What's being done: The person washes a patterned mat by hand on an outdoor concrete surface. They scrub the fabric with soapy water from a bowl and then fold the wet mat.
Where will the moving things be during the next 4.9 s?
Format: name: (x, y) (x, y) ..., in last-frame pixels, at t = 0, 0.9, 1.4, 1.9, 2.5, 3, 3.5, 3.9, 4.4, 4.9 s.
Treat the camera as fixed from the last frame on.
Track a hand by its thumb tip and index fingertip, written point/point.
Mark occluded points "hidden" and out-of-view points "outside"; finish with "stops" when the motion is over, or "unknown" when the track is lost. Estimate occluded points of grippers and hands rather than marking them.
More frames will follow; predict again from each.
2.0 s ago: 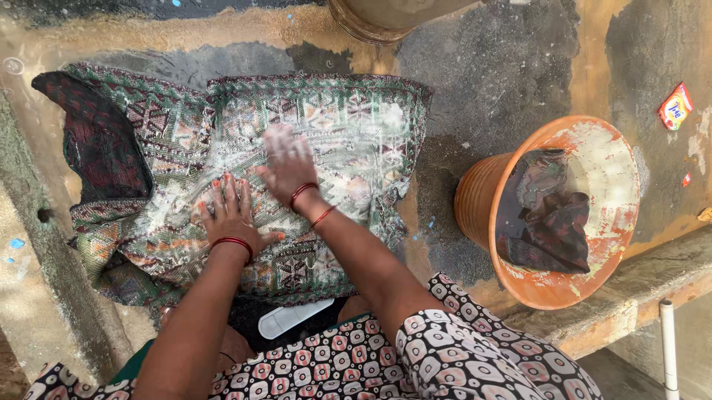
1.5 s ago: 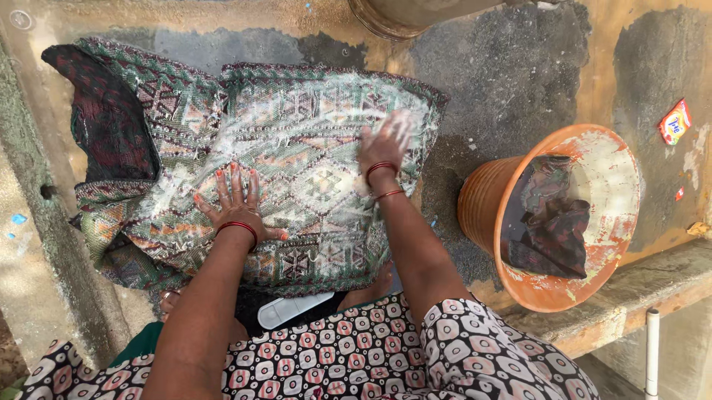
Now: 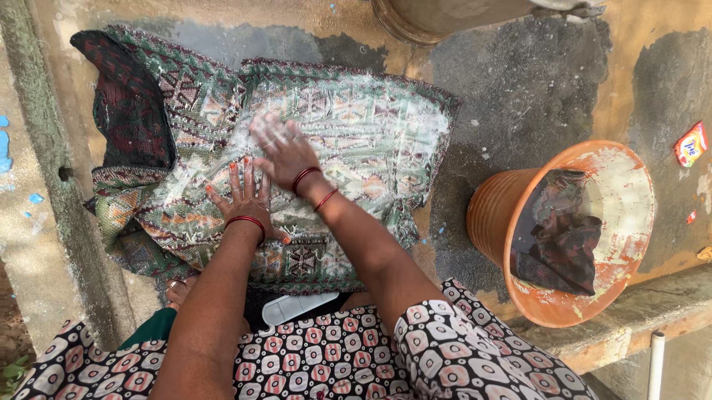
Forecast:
right hand: (261, 154)/(260, 118) (343, 139)/(349, 131) (408, 123)/(414, 116) (260, 186)/(258, 151) (257, 173)/(266, 136) (376, 131)/(404, 112) (381, 144)/(399, 114) (293, 241)/(285, 208) (269, 154)/(285, 117) (396, 125)/(425, 111)

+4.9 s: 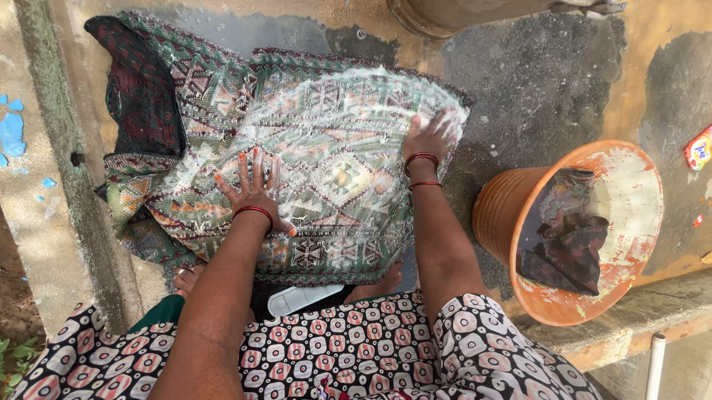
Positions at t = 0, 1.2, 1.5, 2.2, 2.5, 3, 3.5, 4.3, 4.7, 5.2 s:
left hand: (294, 237)/(275, 159) (336, 235)/(332, 200) (274, 170)/(252, 135) (300, 150)/(279, 113) (339, 231)/(340, 197) (332, 222)/(323, 186) (276, 171)/(257, 136) (304, 207)/(287, 170) (319, 205)/(321, 172) (348, 233)/(348, 198)
right hand: (405, 118)/(435, 105) (346, 158)/(355, 129) stops

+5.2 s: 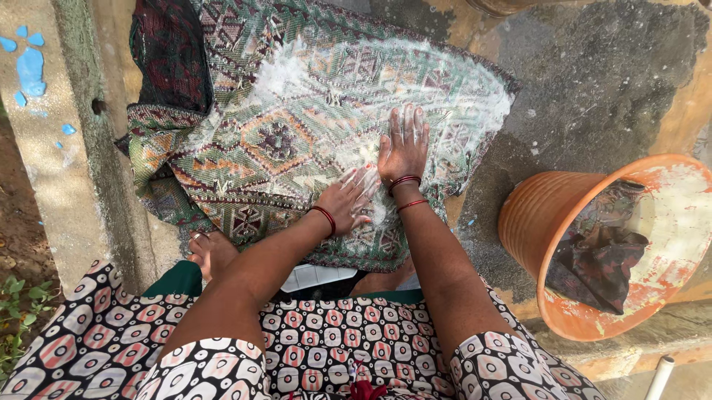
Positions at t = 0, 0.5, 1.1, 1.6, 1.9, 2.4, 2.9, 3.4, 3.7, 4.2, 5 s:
left hand: (371, 214)/(376, 178) (331, 103)/(316, 67) (315, 126)/(309, 84) (357, 235)/(371, 199) (315, 136)/(293, 90) (348, 227)/(348, 184) stops
right hand: (386, 139)/(396, 108) (386, 140)/(396, 109) (386, 141)/(395, 110) (386, 139)/(396, 108) (385, 139)/(395, 109) (346, 134)/(367, 105) (455, 99)/(485, 78) (325, 103)/(328, 65) (443, 84)/(477, 63) (440, 119)/(466, 95) (425, 113)/(457, 95)

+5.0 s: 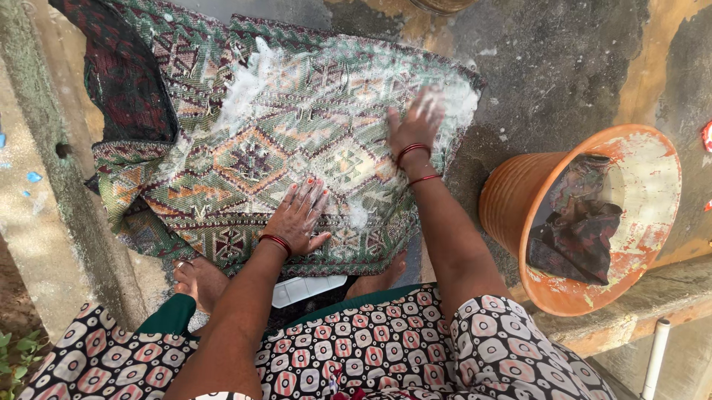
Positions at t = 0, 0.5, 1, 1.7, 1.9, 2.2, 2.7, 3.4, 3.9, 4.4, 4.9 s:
left hand: (329, 234)/(325, 192) (329, 233)/(325, 191) (327, 233)/(322, 191) (326, 151)/(310, 108) (279, 109)/(254, 65) (331, 229)/(320, 186) (256, 130)/(236, 88) (270, 212)/(278, 170) (299, 216)/(290, 170) (330, 200)/(331, 161) (340, 194)/(324, 157)
right hand: (390, 110)/(419, 88) (406, 108)/(429, 79) (332, 113)/(330, 81) (370, 129)/(397, 103) stops

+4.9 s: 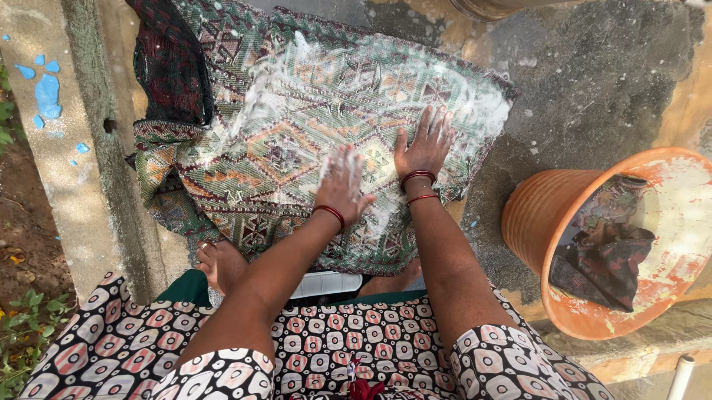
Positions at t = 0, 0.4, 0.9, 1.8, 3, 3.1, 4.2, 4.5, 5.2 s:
left hand: (368, 193)/(356, 155) (297, 127)/(286, 89) (361, 221)/(373, 192) (351, 160)/(360, 126) (323, 184)/(289, 112) (327, 183)/(289, 106) (325, 184)/(290, 105) (319, 189)/(288, 106) (313, 192)/(288, 108)
right hand: (403, 130)/(431, 105) (405, 129)/(435, 106) (405, 131)/(433, 106) (406, 133)/(436, 109) (319, 114)/(325, 79) (391, 97)/(407, 66) (322, 200)/(334, 159) (427, 126)/(452, 99) (426, 88)/(456, 67)

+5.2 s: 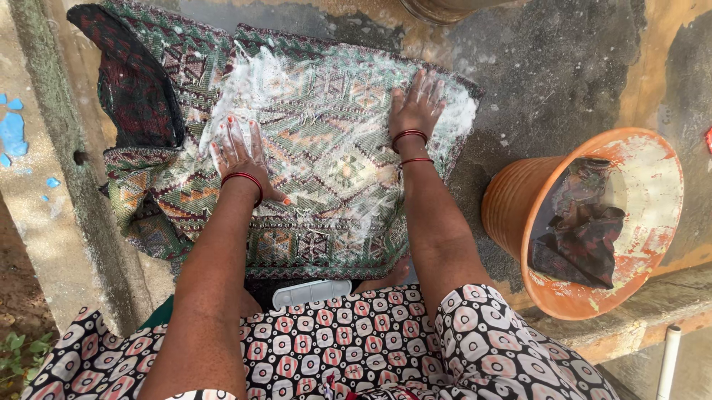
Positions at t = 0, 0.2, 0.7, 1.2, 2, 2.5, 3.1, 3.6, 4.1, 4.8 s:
right hand: (382, 90)/(408, 68) (283, 123)/(298, 90) (383, 91)/(411, 69) (385, 125)/(404, 97) (364, 107)/(386, 81) (301, 121)/(305, 120) (392, 121)/(419, 96) (332, 210)/(333, 195) (430, 97)/(460, 60) (397, 128)/(425, 106)

